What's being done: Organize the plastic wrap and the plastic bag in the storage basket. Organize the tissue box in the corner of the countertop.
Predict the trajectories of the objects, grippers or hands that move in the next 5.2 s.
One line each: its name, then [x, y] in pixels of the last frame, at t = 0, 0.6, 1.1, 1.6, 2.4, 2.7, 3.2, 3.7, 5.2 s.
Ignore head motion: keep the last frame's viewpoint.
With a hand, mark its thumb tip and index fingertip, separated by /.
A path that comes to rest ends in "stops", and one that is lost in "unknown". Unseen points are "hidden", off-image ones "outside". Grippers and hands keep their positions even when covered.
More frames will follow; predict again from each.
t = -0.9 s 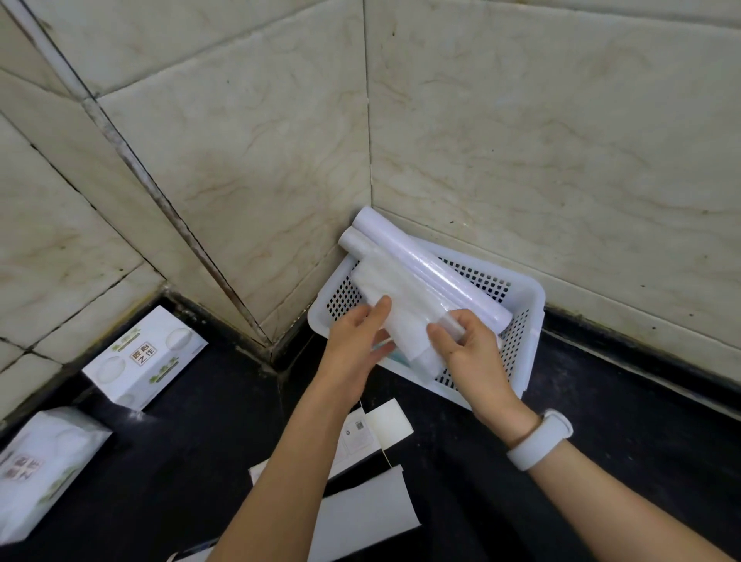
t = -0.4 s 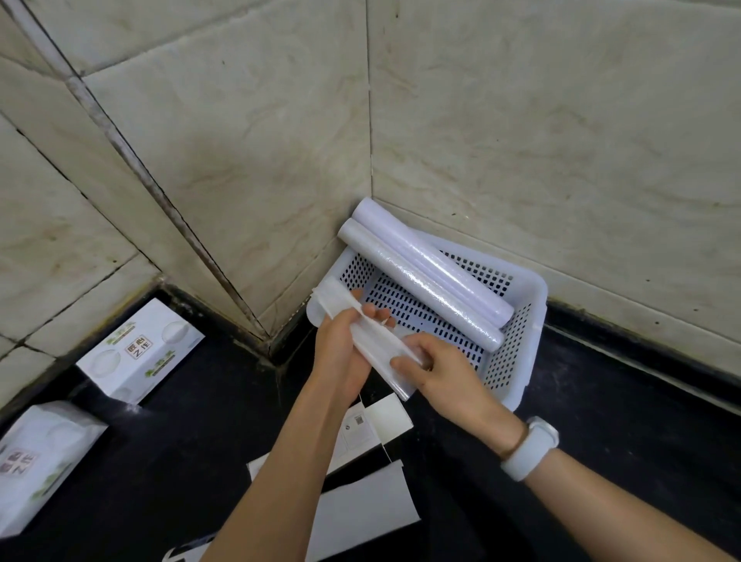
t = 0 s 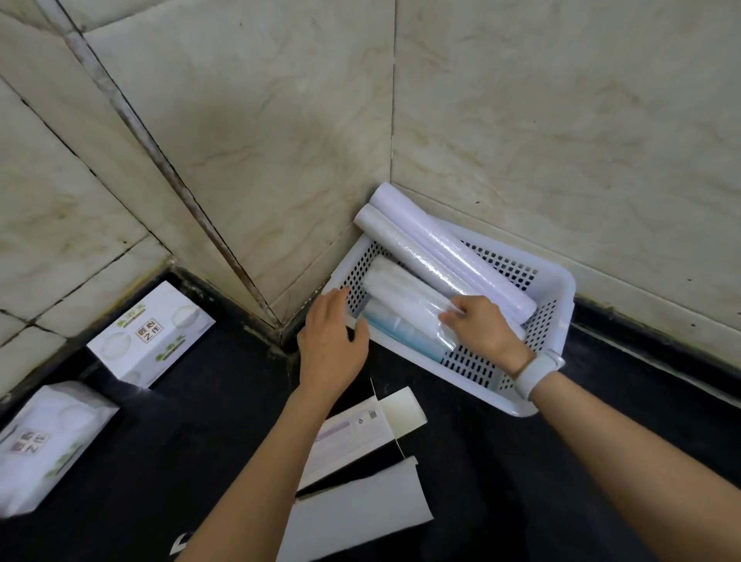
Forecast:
small white roll of plastic bags: [411, 300] [394, 325] [396, 328] [396, 328] [396, 328] [396, 328] [396, 328] [396, 328] hidden
crumpled white tissue pack: [49, 446] [49, 446] [49, 446] [46, 439] [23, 367] [99, 330] [86, 319] [73, 316] [9, 429]
neat rectangular white tissue pack: [150, 334] [150, 334] [150, 334] [150, 334] [150, 334] [150, 334] [132, 355] [114, 350] [55, 470]
long white plastic wrap box: [342, 515] [342, 515] [342, 515] [342, 515] [342, 515] [342, 515] [342, 515] [342, 515] outside
small white and purple carton: [351, 438] [351, 438] [351, 438] [351, 438] [351, 438] [351, 438] [351, 438] [351, 438] [421, 551]
left hand: [358, 315]/[340, 282] [365, 331]/[349, 294] [241, 415]/[241, 388] [27, 497]/outside outside [57, 347]/[56, 338] [97, 352]/[62, 329] [127, 369]/[80, 346] outside
right hand: [438, 309]/[451, 326] [413, 337]/[394, 307] [311, 401]/[292, 384] [177, 479]/[174, 419] [171, 430]/[178, 384] [200, 421]/[208, 373] [150, 333]/[129, 311] [158, 331]/[142, 306] outside/[413, 535]

